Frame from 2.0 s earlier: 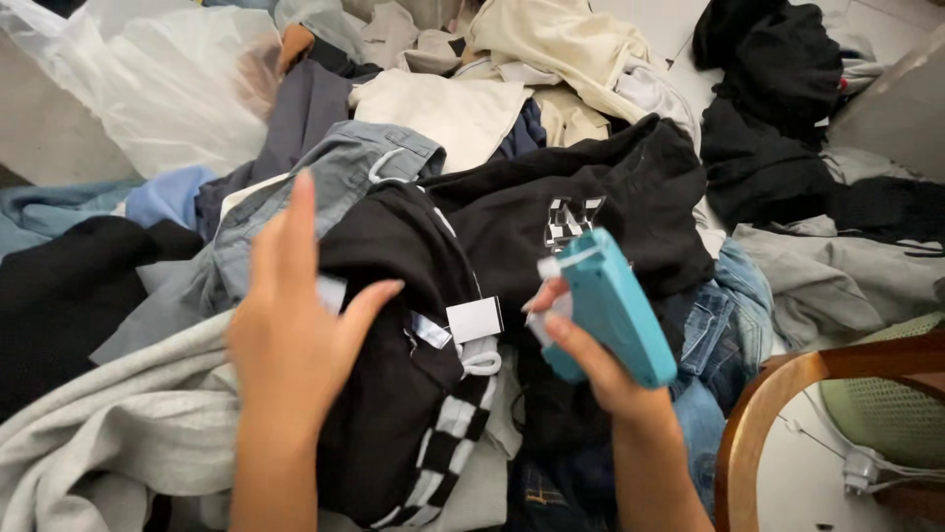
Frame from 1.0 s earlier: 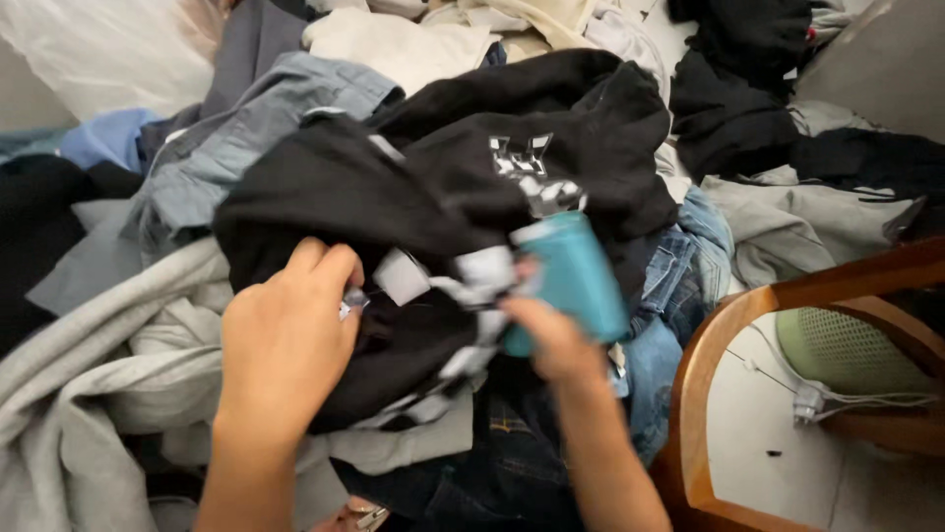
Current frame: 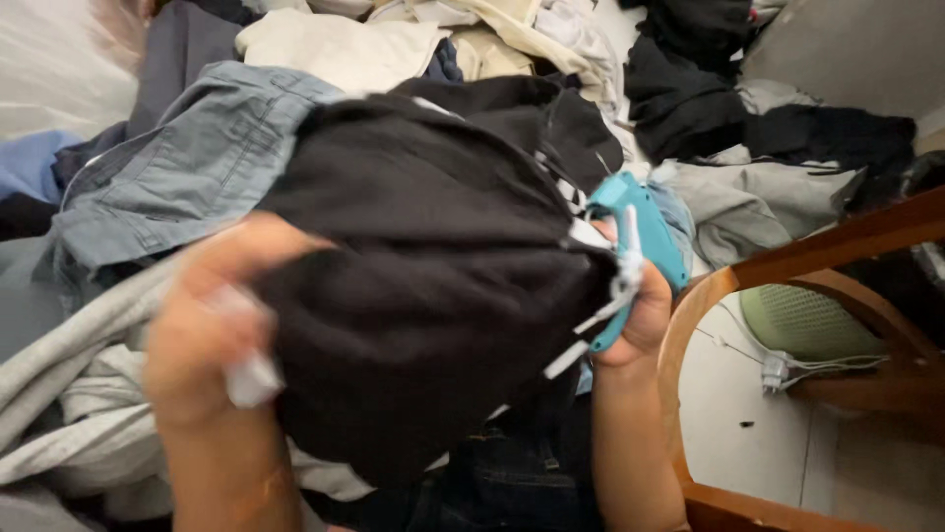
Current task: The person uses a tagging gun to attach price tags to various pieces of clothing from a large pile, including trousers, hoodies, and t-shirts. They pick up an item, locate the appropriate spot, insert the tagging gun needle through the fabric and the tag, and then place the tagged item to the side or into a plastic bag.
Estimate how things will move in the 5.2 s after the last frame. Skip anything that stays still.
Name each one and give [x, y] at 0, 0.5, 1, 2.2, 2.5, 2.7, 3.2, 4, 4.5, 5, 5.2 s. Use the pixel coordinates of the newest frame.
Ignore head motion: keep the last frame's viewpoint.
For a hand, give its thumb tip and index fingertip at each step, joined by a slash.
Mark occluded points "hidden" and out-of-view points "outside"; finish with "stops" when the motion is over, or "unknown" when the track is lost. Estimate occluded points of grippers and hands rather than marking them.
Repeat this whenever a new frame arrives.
teal tagging gun: [638, 251] [642, 268] [495, 255] [453, 276] [456, 273] [457, 274] [453, 276] [469, 286] [510, 301] [482, 294] [480, 290]
black hoodie with checkered trim: [443, 259] [438, 211] [438, 211] [438, 211] [438, 211] [438, 211] [438, 211] [438, 211] [438, 211] [452, 204] [453, 200]
stack of white price tags: [248, 369] [182, 233] [378, 250] [341, 218] [351, 228] [355, 230] [360, 232] [403, 275] [387, 252] [391, 247] [396, 251]
single white price tag: hidden hidden hidden [379, 185] [388, 192] [392, 194] [398, 197] [459, 221] [498, 246] [457, 241] [454, 240]
left hand: [251, 330]/[314, 257] [248, 194]/[138, 104] [405, 261]/[389, 191] [392, 202]/[375, 182] [404, 213]/[396, 197] [393, 216]/[395, 195] [393, 220]/[395, 195] [417, 273]/[435, 246] [375, 265]/[388, 212] [388, 237]/[402, 226] [393, 246]/[408, 229]
right hand: [625, 258]/[606, 236] [603, 271]/[596, 246] [478, 263]/[463, 243] [461, 284]/[434, 290] [461, 282]/[434, 284] [457, 284]/[429, 286] [454, 287]/[425, 289] [469, 282]/[444, 287] [513, 302]/[487, 311] [471, 297]/[446, 304] [469, 295]/[443, 301]

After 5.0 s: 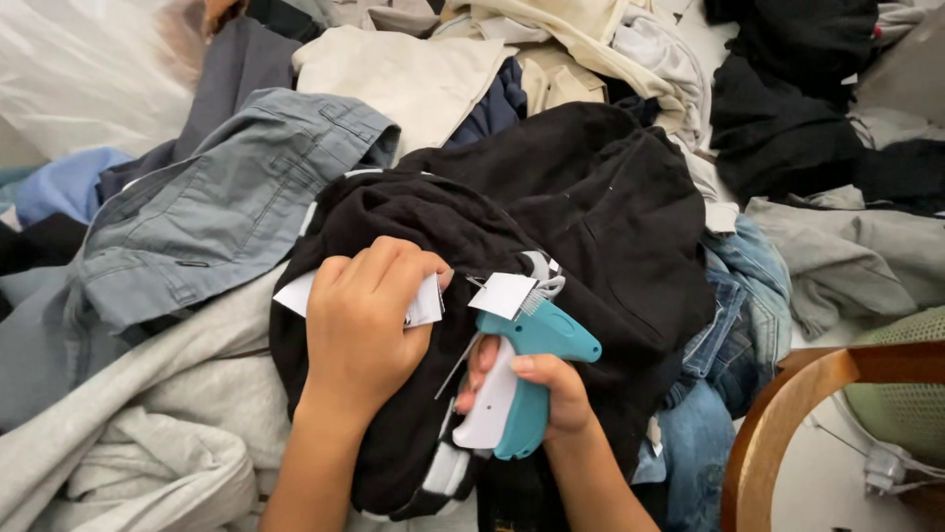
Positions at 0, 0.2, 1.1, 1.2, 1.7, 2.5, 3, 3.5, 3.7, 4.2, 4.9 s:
teal tagging gun: [529, 362] [526, 356] [533, 369] [526, 365] [519, 366] [515, 365] [521, 356] [512, 342] [518, 344] [515, 336] [521, 347]
stack of white price tags: [424, 303] [430, 307] [416, 315] [417, 314] [421, 318] [422, 324] [442, 335] [433, 336] [430, 333] [438, 334] [441, 332]
single white price tag: [503, 294] [501, 290] [513, 317] [503, 314] [491, 312] [490, 304] [495, 293] [475, 291] stops
left hand: [423, 290]/[439, 278] [427, 301]/[446, 284] [430, 294]/[432, 279] [433, 295]/[436, 279] [434, 294]/[441, 294] [416, 317]/[439, 293] [426, 334]/[452, 293] [443, 305]/[449, 291] [444, 300]/[450, 288] [446, 303]/[457, 288] [462, 305]/[452, 295]
right hand: [515, 366]/[484, 367] [513, 361]/[481, 362] [531, 381]/[502, 386] [522, 379]/[488, 381] [506, 376]/[475, 377] [503, 369]/[473, 373] [517, 355]/[490, 368] [515, 348]/[476, 359] [557, 340]/[477, 338] [532, 331]/[462, 368] [532, 349]/[466, 369]

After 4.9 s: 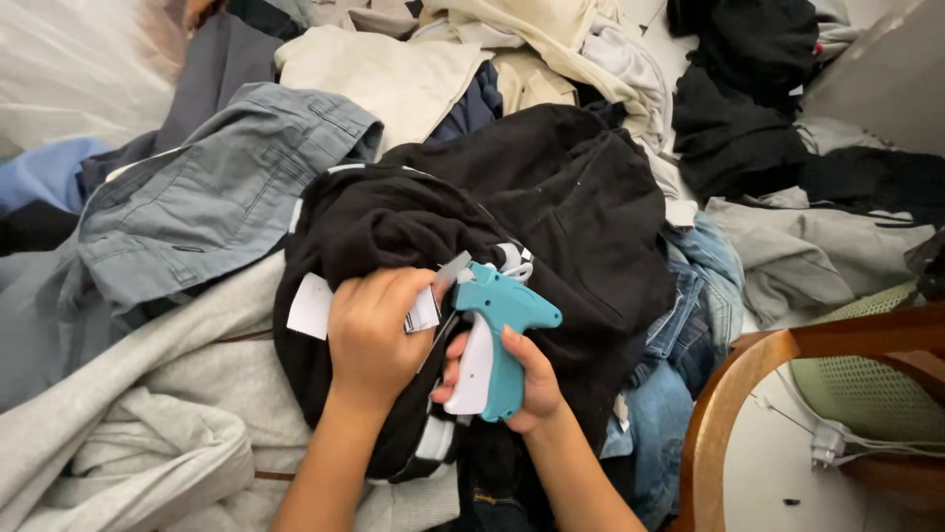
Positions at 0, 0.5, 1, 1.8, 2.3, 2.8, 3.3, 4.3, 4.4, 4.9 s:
teal tagging gun: [498, 328] [611, 386] [518, 279] [589, 269] [83, 156] [231, 267] [611, 192] [622, 139] [645, 151] [651, 156]
black hoodie with checkered trim: [480, 244] [482, 243] [469, 268] [461, 254] outside [139, 266] stops
stack of white price tags: [422, 312] [414, 299] [349, 286] [281, 261] outside outside [481, 119] [574, 103] [579, 102] [560, 138]
single white price tag: [452, 272] [442, 259] [465, 262] [502, 266] outside outside hidden hidden hidden hidden
cream hoodie: [532, 33] [532, 33] [532, 33] [532, 33] [532, 33] [532, 33] [532, 33] outside outside outside
left hand: [442, 286]/[433, 277] [427, 278]/[418, 278] [387, 278]/[316, 212] [360, 230]/[281, 185] unknown
right hand: [508, 330]/[446, 350] [587, 410]/[534, 394] [495, 306]/[499, 274] [587, 279]/[562, 250] [89, 138]/[1, 127] [241, 249]/[186, 285] [597, 206]/[570, 175] [597, 132]/[631, 127] [616, 138]/[642, 139] [619, 159]/[651, 144]

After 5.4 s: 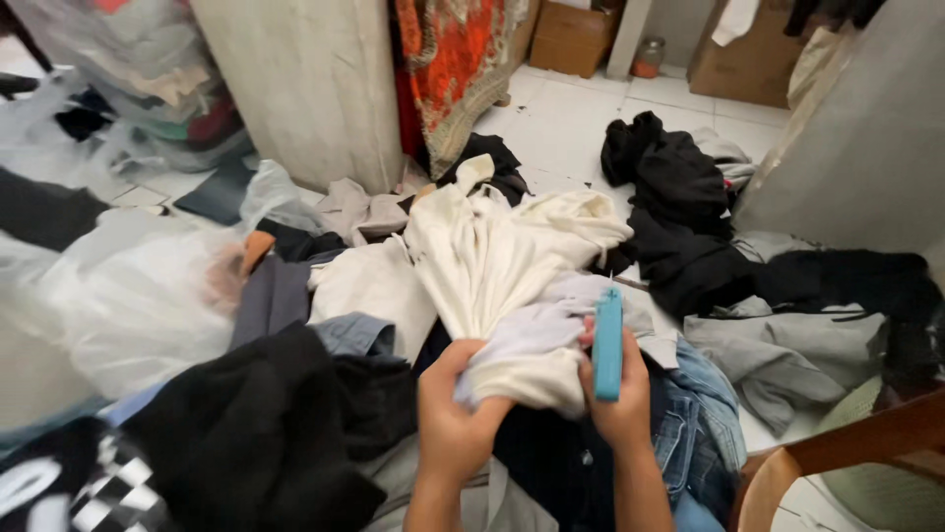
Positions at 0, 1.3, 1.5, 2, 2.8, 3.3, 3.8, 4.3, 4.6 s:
teal tagging gun: [607, 343] [590, 380] [610, 381] [587, 387] [665, 449] [604, 362] [561, 484] outside [610, 437]
stack of white price tags: [465, 387] [487, 352] [474, 389] outside [475, 424] [335, 509] [487, 469] [486, 426] [462, 429]
cream hoodie: [495, 259] [487, 299] [489, 310] [496, 379] [521, 390] [475, 422] [491, 409] [510, 405] [492, 391]
pale lavender garment: [554, 318] [547, 361] [552, 371] [571, 282] stops
left hand: [505, 388]/[504, 362] [504, 354]/[485, 341] [504, 388]/[478, 385] outside [473, 372]/[485, 360] [354, 505]/[384, 420] [481, 467]/[511, 423] [516, 429]/[516, 402] [500, 421]/[495, 392]
right hand: [580, 355]/[585, 340] [557, 388]/[563, 366] [574, 388]/[582, 370] [569, 417]/[593, 365] [610, 449]/[629, 424] [579, 388]/[586, 355] [535, 482]/[552, 441] outside/[592, 529] [566, 458]/[561, 432]

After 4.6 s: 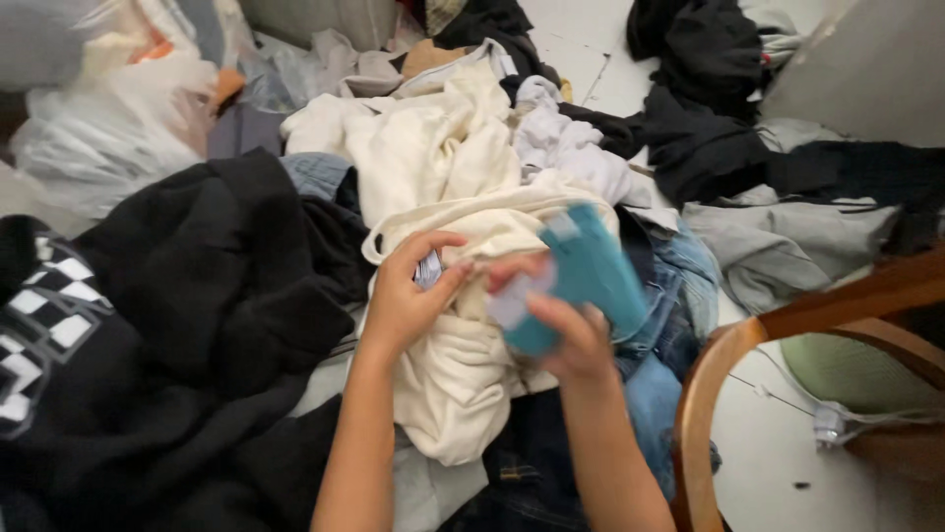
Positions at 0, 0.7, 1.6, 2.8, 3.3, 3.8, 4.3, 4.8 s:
teal tagging gun: [576, 281] [534, 338] [522, 348] [548, 343] [544, 341] [542, 337] [540, 334] [532, 353]
stack of white price tags: [428, 270] [443, 297] [426, 305] [470, 283] [471, 293] [474, 305] [476, 316] [477, 327]
single white price tag: hidden [455, 275] [457, 274] [536, 274] [529, 272] [530, 269] [527, 265] [526, 286]
cream hoodie: [458, 236] [458, 236] [458, 236] [477, 233] [472, 231] [475, 234] [481, 238] [469, 246]
left hand: [467, 265]/[465, 237] [461, 285]/[446, 235] [460, 280]/[451, 282] [502, 260]/[501, 262] [498, 266]/[498, 263] [489, 282]/[501, 272] [493, 293]/[507, 280] [487, 309]/[500, 295]
right hand: [529, 299]/[527, 275] [524, 364]/[492, 342] [501, 372]/[474, 355] [535, 360]/[505, 341] [530, 356]/[501, 339] [532, 349]/[499, 335] [540, 343]/[506, 333] [545, 333]/[499, 339]

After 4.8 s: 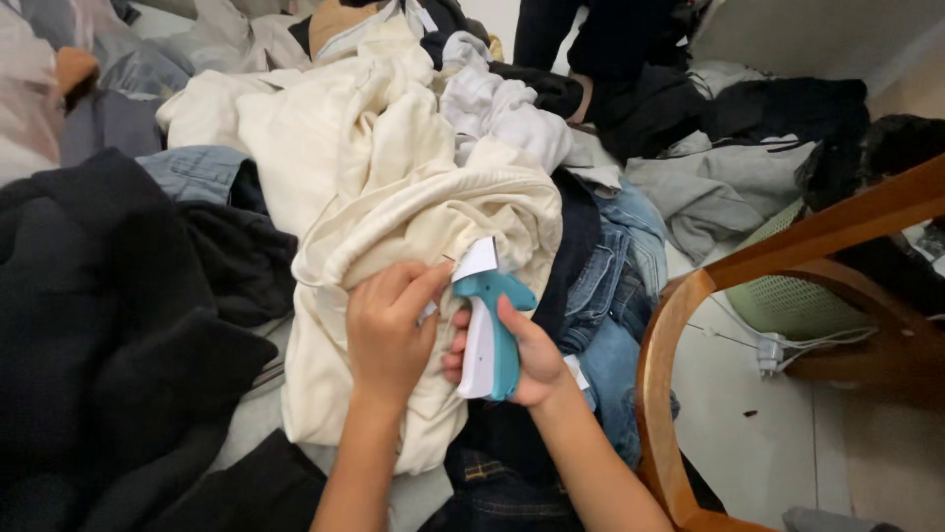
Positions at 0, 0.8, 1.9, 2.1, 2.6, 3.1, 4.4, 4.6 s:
teal tagging gun: [492, 328] [491, 324] [532, 370] [544, 383] [522, 250] [389, 306] outside outside
stack of white price tags: [428, 310] [427, 309] [429, 298] [426, 297] [296, 314] [79, 341] outside outside
single white price tag: [475, 259] [475, 261] [462, 255] [462, 255] [437, 228] [251, 343] hidden hidden
cream hoodie: [406, 222] [409, 223] [418, 235] [420, 233] [405, 249] [298, 304] outside outside
left hand: [436, 290]/[448, 272] [448, 285]/[455, 272] [442, 271]/[438, 272] [443, 270]/[438, 269] [409, 250]/[369, 225] [161, 300]/[110, 246] outside outside
right hand: [503, 305]/[455, 319] [486, 294]/[458, 326] [515, 373]/[487, 365] [519, 382]/[504, 365] [507, 249]/[512, 231] [338, 325]/[363, 269] outside outside

